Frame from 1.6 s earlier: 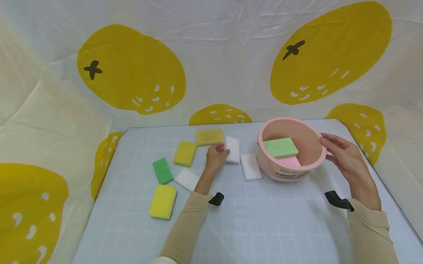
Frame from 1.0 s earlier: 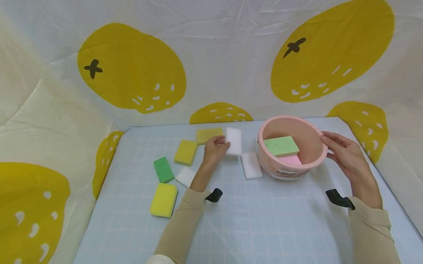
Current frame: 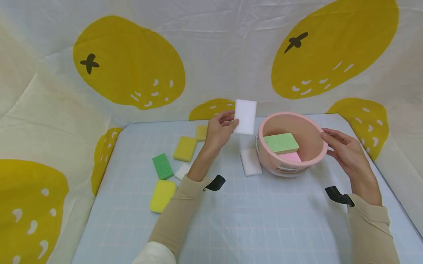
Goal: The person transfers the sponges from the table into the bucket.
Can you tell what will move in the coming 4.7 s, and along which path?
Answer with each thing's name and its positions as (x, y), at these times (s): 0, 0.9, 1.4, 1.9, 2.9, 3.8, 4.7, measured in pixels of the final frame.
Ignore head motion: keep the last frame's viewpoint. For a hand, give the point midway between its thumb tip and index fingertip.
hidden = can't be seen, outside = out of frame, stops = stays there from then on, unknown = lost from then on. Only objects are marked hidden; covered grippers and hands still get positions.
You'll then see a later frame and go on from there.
white sponge: (245, 117) (282, 123) (295, 138) (297, 149) (293, 155) (289, 155) (289, 155)
left hand: (237, 116) (273, 119) (288, 132) (292, 144) (294, 146) (276, 134) (246, 142)

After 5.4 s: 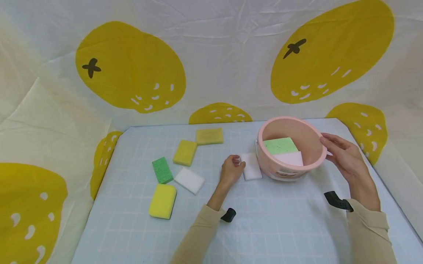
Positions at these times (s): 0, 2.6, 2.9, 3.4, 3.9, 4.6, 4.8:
white sponge: (251, 166) (241, 142) (248, 136) (263, 133) (277, 133) (290, 137) (290, 140)
left hand: (242, 161) (233, 139) (240, 133) (255, 128) (270, 126) (285, 128) (285, 135)

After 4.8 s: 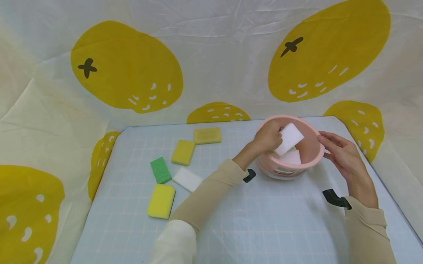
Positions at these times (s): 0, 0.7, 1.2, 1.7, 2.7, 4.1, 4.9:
white sponge: (288, 139) (286, 142) (286, 142) (280, 142) stops
left hand: (283, 134) (284, 138) (285, 132) (277, 129) (243, 135) (195, 159) (181, 178)

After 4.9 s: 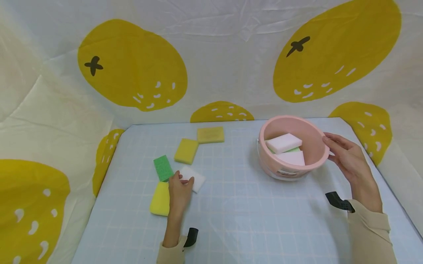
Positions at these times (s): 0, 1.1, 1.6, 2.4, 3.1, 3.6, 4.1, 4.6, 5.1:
white sponge: (192, 177) (195, 177) (198, 176) (204, 168) (214, 156) (225, 147) (237, 136) (259, 129) (282, 132)
left hand: (184, 176) (189, 176) (187, 172) (194, 163) (204, 150) (216, 140) (230, 127) (252, 118) (278, 120)

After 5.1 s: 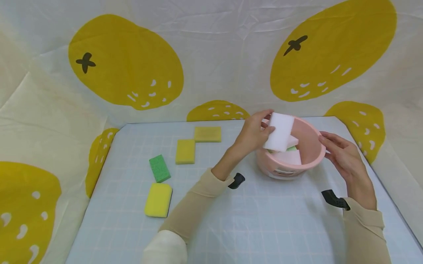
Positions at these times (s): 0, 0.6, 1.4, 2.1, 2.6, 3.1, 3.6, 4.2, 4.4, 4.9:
white sponge: (279, 132) (291, 148) (291, 151) stops
left hand: (275, 120) (291, 141) (292, 140) (256, 138) (236, 141) (219, 146) (202, 155) (176, 165) (169, 170) (154, 180)

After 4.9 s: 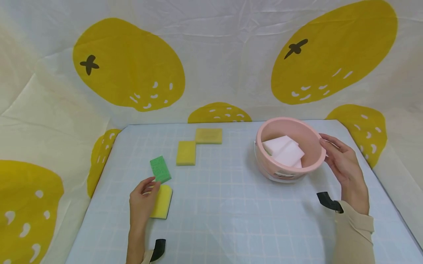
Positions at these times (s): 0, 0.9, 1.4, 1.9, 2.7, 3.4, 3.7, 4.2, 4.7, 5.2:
bright yellow scouring sponge: (161, 202) (162, 202) (166, 201) (175, 192) (190, 170) (212, 151) (225, 145) (248, 135) (266, 131) (279, 132)
left hand: (154, 181) (151, 196) (153, 193) (160, 184) (174, 163) (198, 142) (212, 135) (237, 124) (258, 119) (273, 120)

